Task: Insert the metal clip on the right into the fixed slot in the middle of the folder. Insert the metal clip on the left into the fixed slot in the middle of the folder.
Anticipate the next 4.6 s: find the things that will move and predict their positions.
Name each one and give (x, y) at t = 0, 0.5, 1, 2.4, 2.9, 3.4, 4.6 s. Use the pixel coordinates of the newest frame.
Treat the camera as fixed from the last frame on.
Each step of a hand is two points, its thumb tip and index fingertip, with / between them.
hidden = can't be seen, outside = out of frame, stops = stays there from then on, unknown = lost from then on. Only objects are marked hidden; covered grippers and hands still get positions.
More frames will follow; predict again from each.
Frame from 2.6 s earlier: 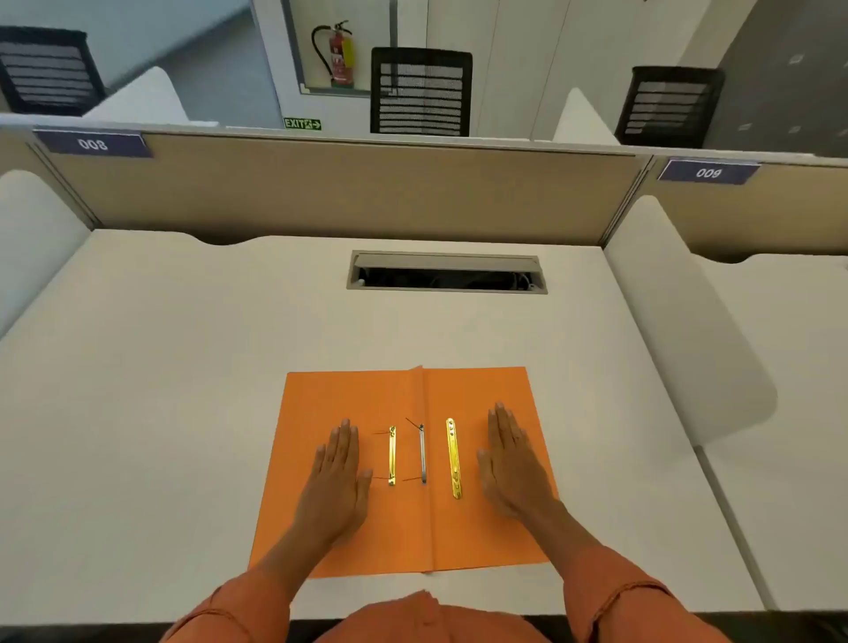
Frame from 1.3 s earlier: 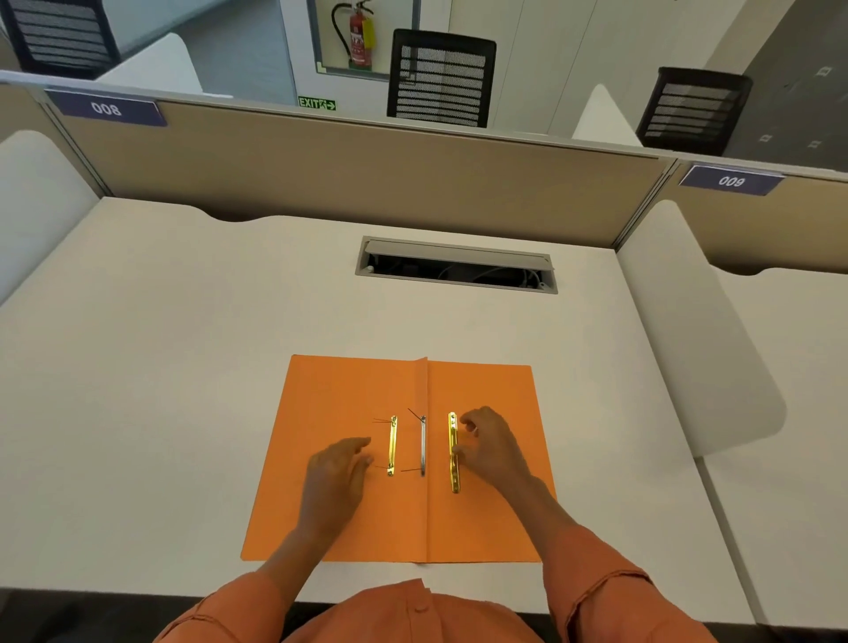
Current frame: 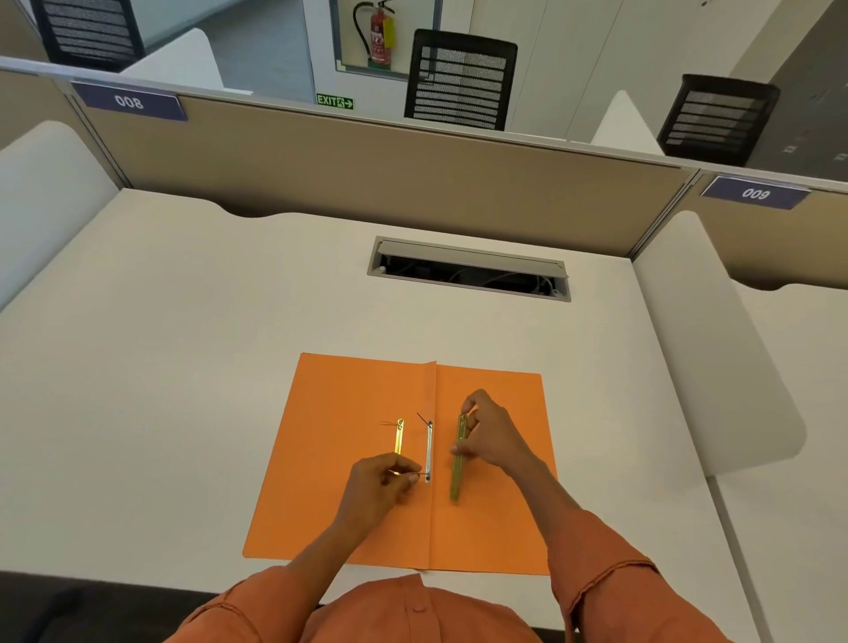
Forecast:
gold metal clip bar: (458, 457) (431, 447) stops
left hand: (410, 481)/(415, 476) (420, 478)/(427, 473) (417, 482)/(424, 475) (414, 429)/(429, 423) (409, 435)/(433, 422) (411, 436)/(434, 425) (415, 501)/(433, 462)
right hand: (457, 458)/(468, 418) (430, 439)/(439, 405) (426, 442)/(435, 409) (429, 441)/(434, 413) (429, 441)/(436, 413) (428, 442)/(436, 413) (423, 446)/(432, 411)

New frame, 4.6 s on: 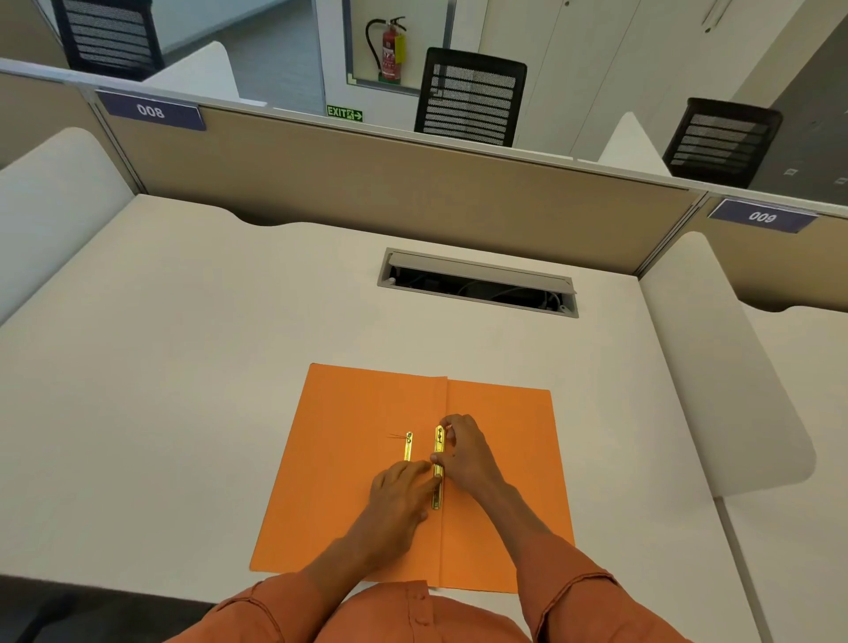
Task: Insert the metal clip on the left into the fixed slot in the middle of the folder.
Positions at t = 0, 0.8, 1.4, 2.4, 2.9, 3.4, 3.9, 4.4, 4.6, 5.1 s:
left hand: (422, 515)/(441, 476) (422, 520)/(436, 489) (422, 514)/(436, 485) (421, 513)/(435, 480) (423, 512)/(435, 476) (416, 508)/(437, 473) (399, 495)/(437, 474) (402, 494)/(437, 474) (405, 492)/(438, 474) (410, 496)/(437, 474)
right hand: (431, 459)/(441, 424) (455, 429)/(451, 431) (450, 422)/(446, 428) (442, 434)/(447, 429) (442, 433)/(446, 419) (428, 508)/(439, 481) (448, 501)/(439, 497) (442, 502)/(436, 508) (439, 503)/(432, 517) (435, 516)/(427, 530)

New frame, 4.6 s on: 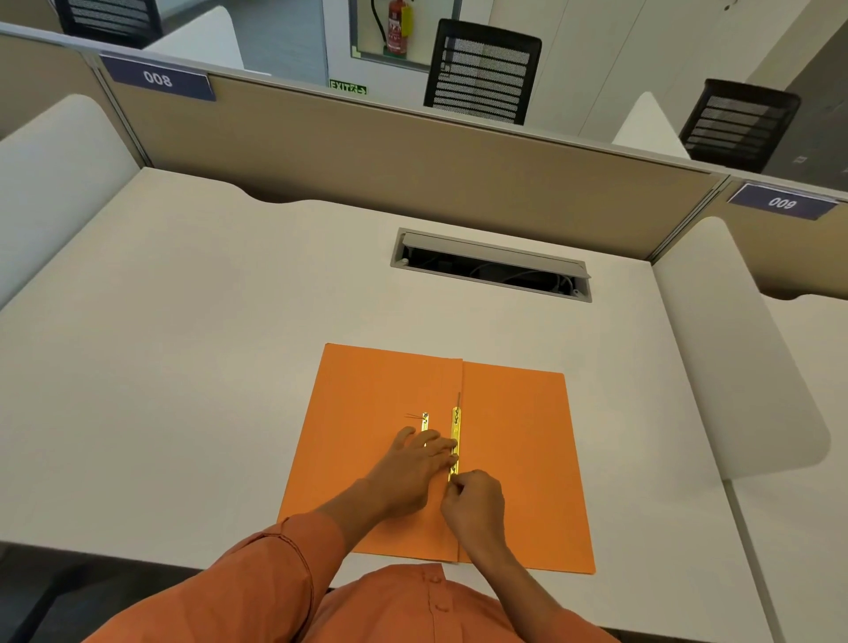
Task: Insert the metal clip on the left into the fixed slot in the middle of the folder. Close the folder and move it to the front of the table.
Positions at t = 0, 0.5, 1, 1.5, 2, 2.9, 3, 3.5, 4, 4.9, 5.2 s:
orange paper folder: (443, 455) (443, 455) (443, 455) (443, 455) (443, 455) (465, 453) (472, 453) (511, 460) (509, 458) (498, 463) (498, 463)
left hand: (423, 471)/(455, 453) (428, 474)/(454, 453) (426, 481)/(454, 455) (344, 448)/(330, 424) (310, 438)/(295, 432) (387, 397)/(385, 388) (418, 396)/(411, 379) (544, 406)/(511, 373) (597, 431)/(556, 393) (447, 468)/(432, 456) (455, 471)/(440, 460)
right hand: (457, 481)/(450, 494) (453, 494)/(445, 507) (453, 504)/(452, 504) (460, 519)/(464, 511) (454, 522)/(461, 511) (513, 498)/(513, 500) (526, 499)/(524, 503) (564, 496)/(555, 500) (588, 489)/(570, 498) (576, 518)/(586, 501) (576, 516)/(586, 501)

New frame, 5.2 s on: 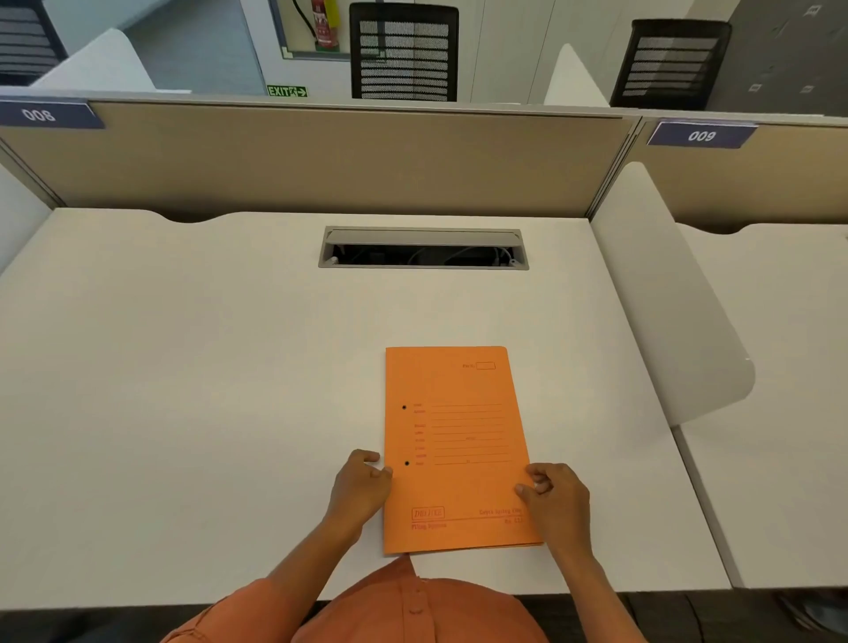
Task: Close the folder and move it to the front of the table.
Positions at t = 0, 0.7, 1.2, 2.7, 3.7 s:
orange paper folder: (456, 445) (456, 443) (452, 425) (243, 272) (252, 268)
left hand: (389, 464)/(377, 455) (396, 469)/(397, 457) (383, 438)/(388, 428) (147, 266)/(154, 264) (185, 267)/(176, 262)
right hand: (519, 488)/(530, 471) (521, 483)/(535, 467) (530, 464)/(526, 440) (277, 292)/(250, 268) (256, 279)/(260, 266)

